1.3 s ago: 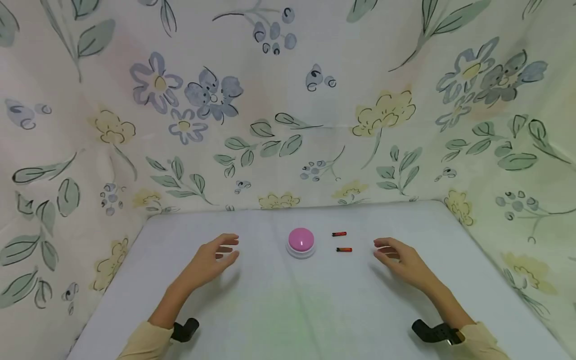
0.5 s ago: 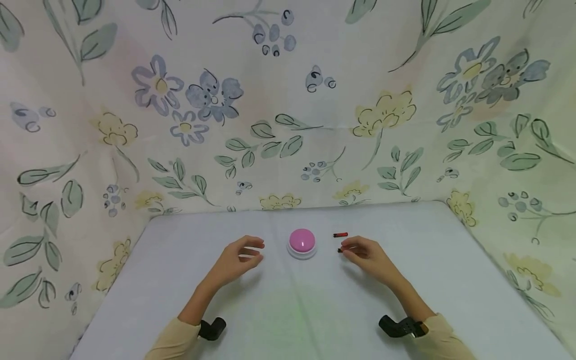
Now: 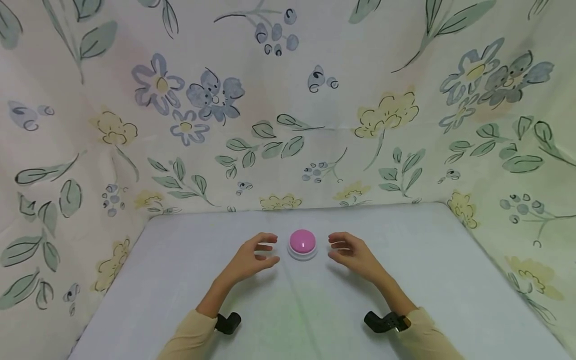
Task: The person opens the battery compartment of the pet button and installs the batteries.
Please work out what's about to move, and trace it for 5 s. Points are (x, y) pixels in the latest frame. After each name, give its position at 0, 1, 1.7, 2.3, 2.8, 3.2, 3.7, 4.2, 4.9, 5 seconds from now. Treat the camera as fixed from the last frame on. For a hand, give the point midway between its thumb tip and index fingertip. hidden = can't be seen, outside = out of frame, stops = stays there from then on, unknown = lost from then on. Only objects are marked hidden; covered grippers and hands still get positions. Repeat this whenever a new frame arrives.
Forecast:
left hand: (276, 250) (292, 241) (297, 244) (299, 244) (300, 248) (300, 248) (304, 250) stops
right hand: (329, 248) (308, 241) (304, 245) (307, 245) (307, 249) stops

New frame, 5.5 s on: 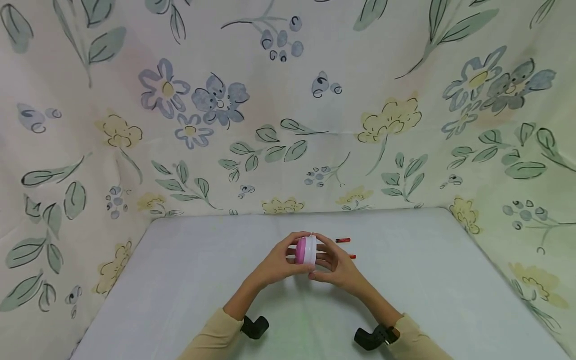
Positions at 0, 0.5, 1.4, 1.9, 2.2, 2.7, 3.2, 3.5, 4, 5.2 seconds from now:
pink and white pet button: (307, 251) (304, 252) (309, 259) (307, 264) stops
white battery cover: hidden hidden (309, 266) (306, 272) stops
left hand: (312, 251) (310, 252) (305, 259) (302, 266) (302, 271) (300, 271) (297, 269) (296, 268) (295, 268) (303, 265)
right hand: (312, 256) (311, 259) (312, 262) (314, 267) (315, 271) (314, 270) (309, 269) (306, 268) stops

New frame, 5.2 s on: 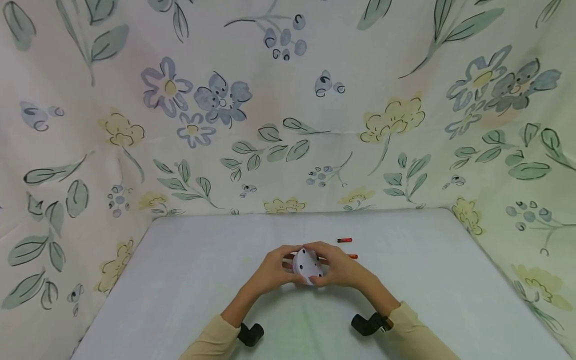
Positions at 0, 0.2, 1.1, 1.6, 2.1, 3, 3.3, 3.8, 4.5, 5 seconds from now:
pink and white pet button: (308, 267) (309, 267) (308, 267) (306, 266) (306, 265) (306, 266) (307, 265) (306, 266) (299, 260) (297, 255)
white battery cover: (307, 273) (308, 273) (308, 272) (308, 267) (307, 267) (310, 262) (312, 260) (320, 258) (343, 256) (352, 259)
left hand: (304, 265) (306, 264) (307, 263) (304, 263) (302, 262) (302, 263) (301, 264) (299, 264) (291, 260) (289, 256)
right hand: (305, 265) (307, 265) (309, 265) (310, 263) (306, 269) (317, 267) (318, 264) (328, 262) (349, 262) (358, 263)

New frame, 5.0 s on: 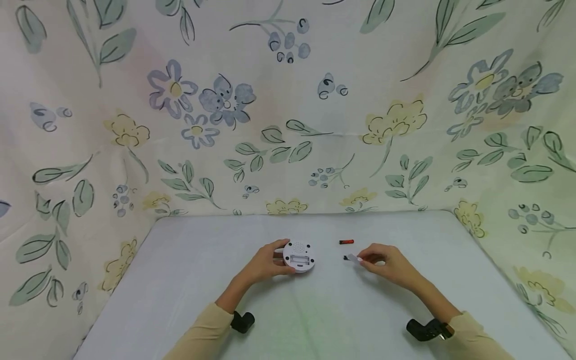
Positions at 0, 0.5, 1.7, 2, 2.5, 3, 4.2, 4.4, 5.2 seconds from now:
white battery cover: (354, 260) (363, 268) (363, 283) stops
right hand: (360, 264) (368, 271) (369, 270) (365, 264) (362, 253) (357, 246) (351, 245) (353, 246) (360, 248)

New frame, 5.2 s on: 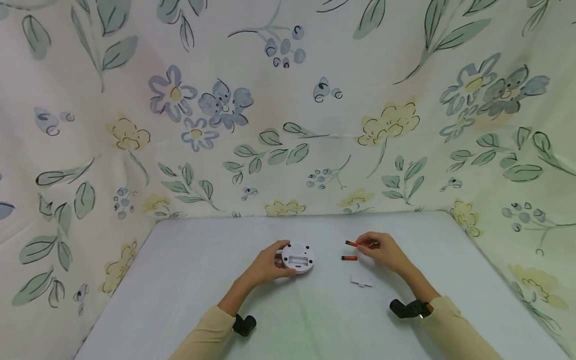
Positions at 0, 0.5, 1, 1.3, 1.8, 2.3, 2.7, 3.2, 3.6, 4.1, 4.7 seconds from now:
red and black battery: (353, 244) (344, 246) (328, 249) (322, 249) (315, 250) (311, 252) (310, 256) (308, 256) (301, 257) stops
right hand: (358, 248) (348, 250) (332, 252) (326, 253) (319, 254) (316, 255) (313, 256) (311, 257) (306, 258) (306, 257) (308, 247)

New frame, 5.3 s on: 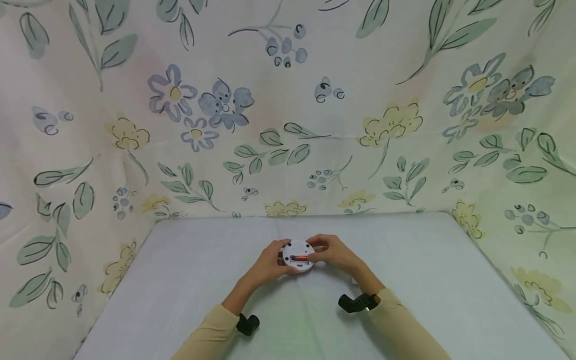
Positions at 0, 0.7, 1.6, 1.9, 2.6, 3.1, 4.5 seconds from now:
right hand: (306, 252) (305, 250) (324, 245) (333, 244) (353, 246) (355, 257) (354, 264)

